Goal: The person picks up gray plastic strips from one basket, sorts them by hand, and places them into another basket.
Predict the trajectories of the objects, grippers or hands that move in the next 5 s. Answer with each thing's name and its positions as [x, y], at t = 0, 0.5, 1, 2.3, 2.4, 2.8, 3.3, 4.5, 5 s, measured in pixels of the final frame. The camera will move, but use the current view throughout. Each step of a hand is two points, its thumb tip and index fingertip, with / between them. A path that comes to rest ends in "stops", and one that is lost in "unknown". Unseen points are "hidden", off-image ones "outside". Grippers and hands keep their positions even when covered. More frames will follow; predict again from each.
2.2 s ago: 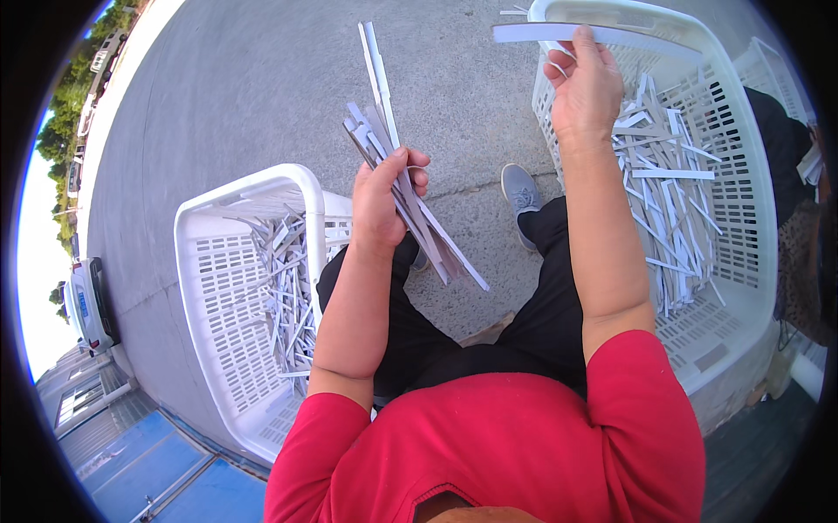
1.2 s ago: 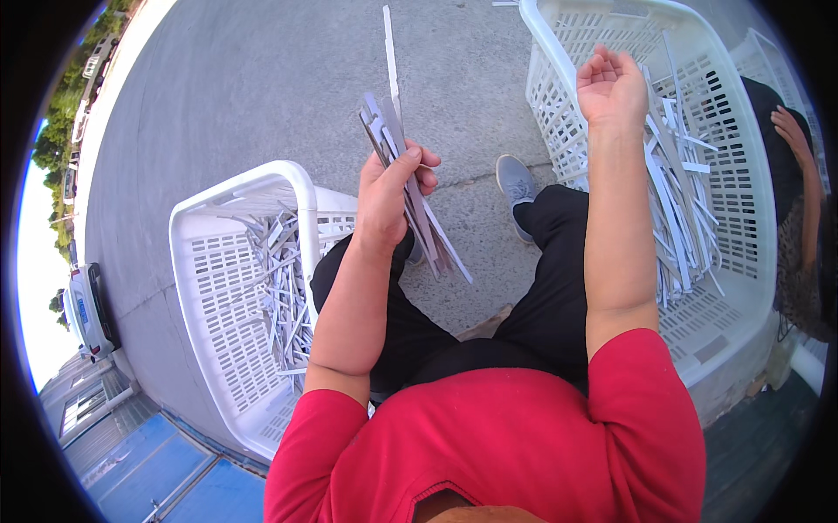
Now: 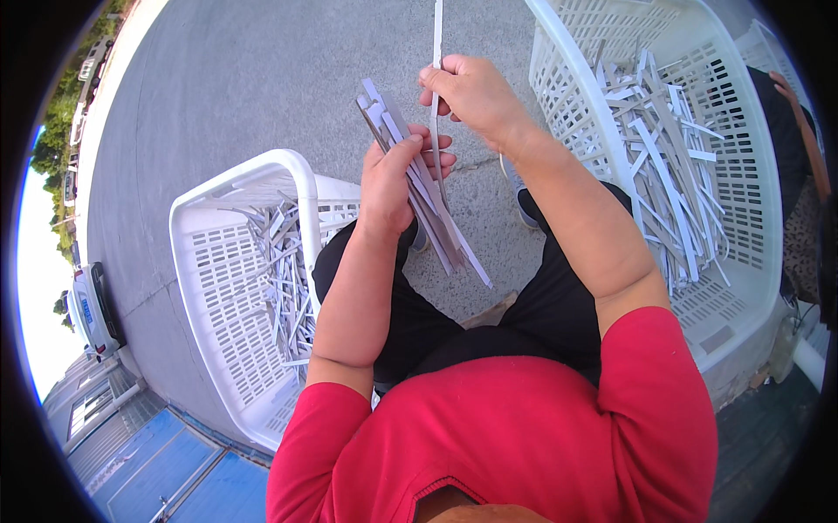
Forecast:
bundle of gray plastic strips: [416, 178] [384, 180] [388, 178] [370, 158] [372, 157] [376, 159] [367, 162] [372, 158] [363, 158]
long thin gray plastic strip: [436, 92] [563, 17] hidden hidden hidden hidden hidden hidden hidden
thin pale plastic strip: hidden hidden hidden hidden hidden [391, 152] [395, 129] hidden hidden
left hand: [416, 140]/[424, 131] [348, 133]/[349, 127] [341, 134]/[342, 129] [343, 128]/[358, 118] [346, 127]/[361, 117] [343, 127]/[358, 118] stops
right hand: [423, 72]/[424, 89] [657, 50]/[642, 41] [394, 120]/[408, 109] [504, 25]/[491, 32] [604, 14]/[587, 13] [411, 137]/[418, 129] [424, 135]/[432, 133] [409, 157]/[415, 155] [584, 31]/[571, 34]

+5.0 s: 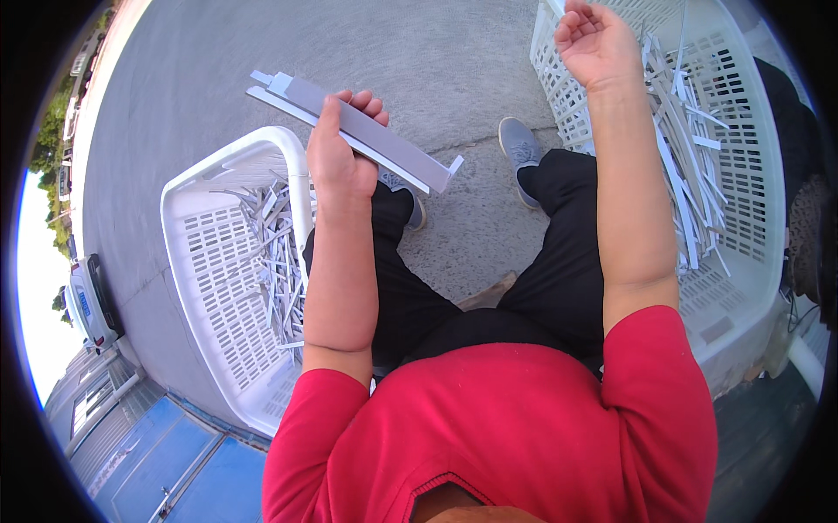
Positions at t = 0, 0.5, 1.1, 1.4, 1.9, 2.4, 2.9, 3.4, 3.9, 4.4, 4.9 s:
wide gray plastic strip: [369, 133] [367, 130] [371, 112] [370, 118] [384, 100] [701, 68] hidden hidden hidden hidden hidden
wide white L-shaped plastic strip: hidden hidden hidden hidden [360, 113] [366, 114] [380, 99] hidden hidden hidden hidden
thin gray plastic strip: hidden hidden hidden hidden hidden hidden [347, 119] [351, 117] [381, 77] hidden hidden
hooked white plastic strip: hidden hidden [328, 125] [331, 121] [331, 127] [338, 124] [341, 126] [346, 126] [347, 130] [347, 131] hidden
left hand: [329, 99]/[350, 94] [324, 104]/[347, 96] [326, 99]/[351, 90] [335, 95]/[357, 94] [324, 101]/[347, 96] [330, 92]/[353, 88] [336, 99]/[349, 92] [341, 99]/[355, 92] [328, 102]/[351, 91] [320, 103]/[352, 89] [293, 102]/[336, 83]
right hand: [593, 7]/[579, 8] [390, 145]/[396, 138] [374, 107]/[382, 120] [368, 120]/[383, 131] [379, 109]/[393, 110] [608, 8]/[593, 10] [376, 112]/[392, 112] [521, 3]/[511, 16] [390, 88]/[398, 92] [411, 71]/[417, 79] outside

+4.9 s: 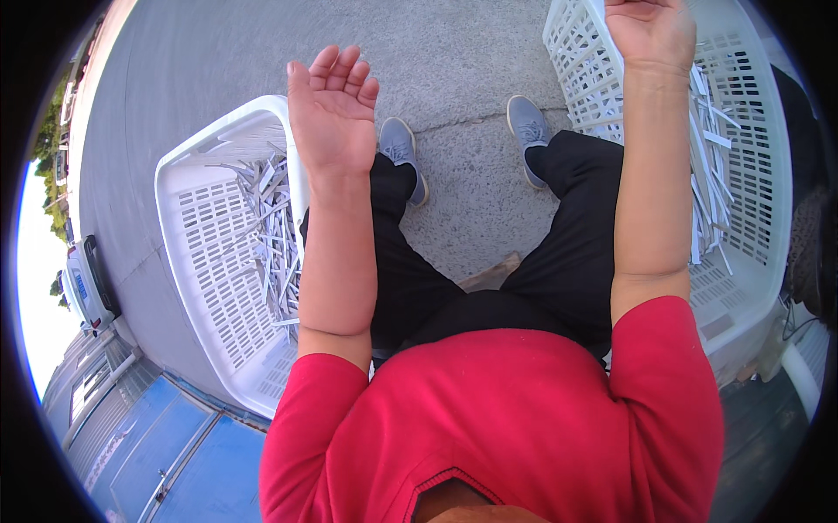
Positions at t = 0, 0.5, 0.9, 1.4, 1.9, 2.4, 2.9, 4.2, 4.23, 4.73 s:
bundle of gray plastic strips: hidden hidden hidden hidden hidden hidden hidden [345, 252] [343, 252] [247, 342]
left hand: [290, 72]/[336, 52] [284, 86]/[324, 68] [244, 119]/[256, 109] [308, 273]/[300, 273] [301, 275]/[278, 274] [302, 270]/[276, 260] [316, 264]/[292, 252] [356, 260]/[349, 257] [353, 262]/[346, 259] [252, 334]/[248, 329]
right hand: outside outside [308, 94]/[306, 93] [270, 173]/[268, 170] [261, 165]/[268, 163] [266, 162]/[270, 159] [267, 161]/[273, 155] [264, 159]/[273, 153] [264, 158]/[273, 152] [277, 171]/[271, 162]

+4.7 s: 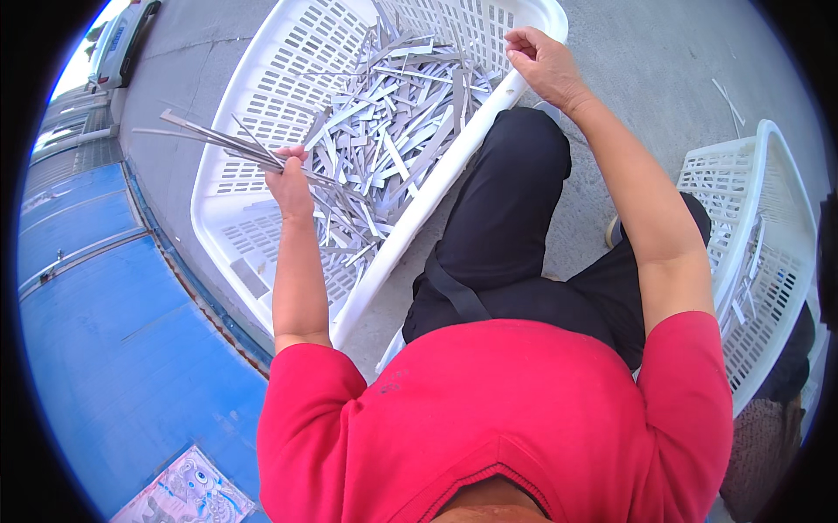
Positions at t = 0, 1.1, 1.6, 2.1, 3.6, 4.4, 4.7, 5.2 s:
bundle of gray plastic strips: [281, 163] [627, 37] [601, 20] [575, 15] [687, 109] [669, 105] [663, 105] [661, 110]
very long curved gray plastic strip: hidden [774, 169] [790, 167] [775, 183] [807, 192] stops
long white plastic strip: hidden [644, 98] [636, 82] [613, 79] hidden hidden hidden hidden
long thin white plastic strip: hidden hidden hidden hidden [678, 117] [664, 112] [656, 124] [660, 112]
left hand: [295, 161]/[294, 152] [623, 10]/[624, 6] outside outside [694, 132]/[702, 131] [691, 105]/[688, 102] [683, 87]/[684, 100] [685, 90]/[682, 101]
right hand: [514, 52]/[509, 40] [730, 115]/[712, 96] [791, 183]/[783, 179] [766, 218]/[763, 213] [711, 101]/[699, 101] [775, 163]/[764, 157] [676, 110]/[681, 112] [691, 122]/[682, 105]

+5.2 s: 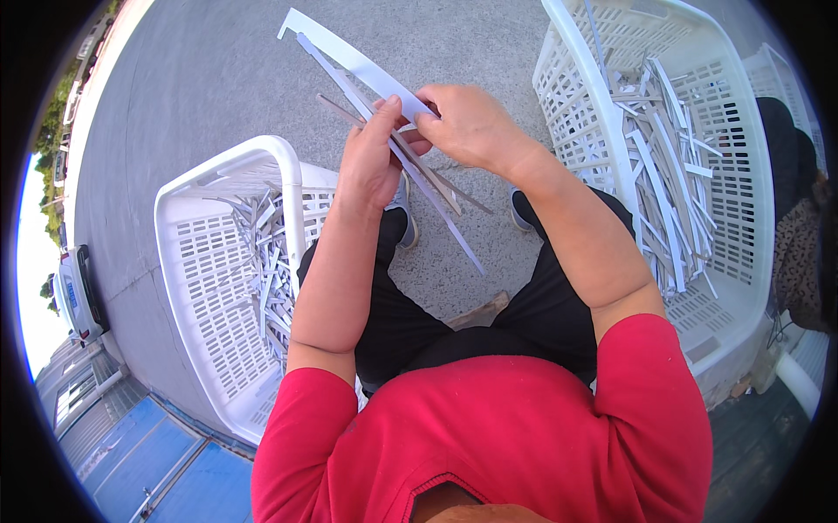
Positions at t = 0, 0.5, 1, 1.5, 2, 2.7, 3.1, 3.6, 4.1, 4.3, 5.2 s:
bundle of gray plastic strips: [395, 144] [375, 133] [367, 133] [366, 133] [366, 135] [367, 132] hidden hidden hidden hidden hidden
wide hooked plastic strip: [367, 71] [705, 97] hidden hidden hidden hidden hidden hidden hidden hidden hidden
wide hooked plastic strip: hidden hidden hidden [371, 104] [380, 74] hidden hidden hidden hidden hidden hidden
gray L-shaped plastic strip: hidden hidden hidden [369, 117] [370, 121] [367, 119] [621, 12] hidden hidden hidden hidden
long thin white plastic strip: [395, 148] [384, 145] [370, 138] [366, 138] [373, 144] [377, 145] [371, 140] [378, 141] [391, 114] [380, 103] hidden
long thin gray plastic strip: hidden hidden hidden hidden hidden hidden hidden hidden [401, 132] [386, 118] [396, 130]
left hand: [394, 100]/[412, 103] [356, 91]/[378, 89] [343, 89]/[366, 91] [340, 91]/[365, 93] [342, 100]/[359, 94] [333, 100]/[357, 92] [311, 101]/[346, 90] [298, 108]/[334, 96] [350, 94]/[370, 87] [358, 95]/[371, 87] [353, 98]/[361, 94]
right hand: [426, 122]/[416, 106] [598, 27]/[587, 30] [405, 140]/[418, 134] [407, 133]/[419, 141] [425, 89]/[432, 96] [407, 136]/[417, 134] [607, 20]/[588, 18] [426, 150]/[432, 144] [416, 133]/[418, 132] [417, 122]/[418, 122] [406, 143]/[418, 152]

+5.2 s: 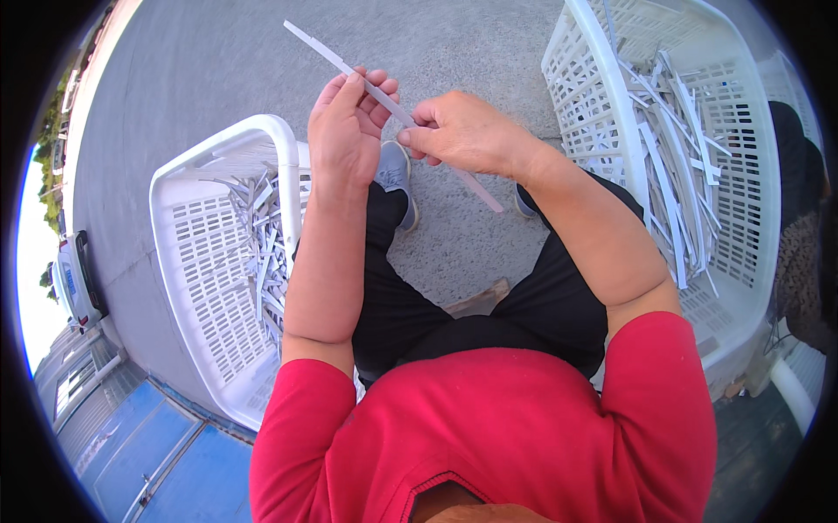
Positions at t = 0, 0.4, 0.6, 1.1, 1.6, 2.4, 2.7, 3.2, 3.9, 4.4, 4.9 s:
long thin gray plastic strip: [397, 111] [703, 61] hidden hidden hidden hidden hidden hidden hidden hidden hidden
bundle of gray plastic strips: hidden hidden hidden hidden hidden hidden hidden [316, 310] [313, 322] [267, 363] [220, 362]
left hand: [352, 77]/[361, 73] [363, 68]/[372, 64] [367, 68]/[376, 63] [247, 120]/[256, 109] [303, 330]/[294, 329] [326, 330]/[304, 329] [322, 320]/[332, 334] [317, 301]/[315, 325] [318, 319]/[316, 327] [278, 367]/[276, 359] [226, 359]/[212, 359]
right hand: [408, 124]/[420, 135] [678, 40]/[649, 19] [601, 15]/[573, 9] [302, 160]/[301, 153] [272, 239]/[275, 232] [274, 235]/[276, 224] [275, 236]/[277, 223] [276, 235]/[277, 222] [273, 236]/[273, 221] [275, 232]/[275, 219] [305, 225]/[306, 217]

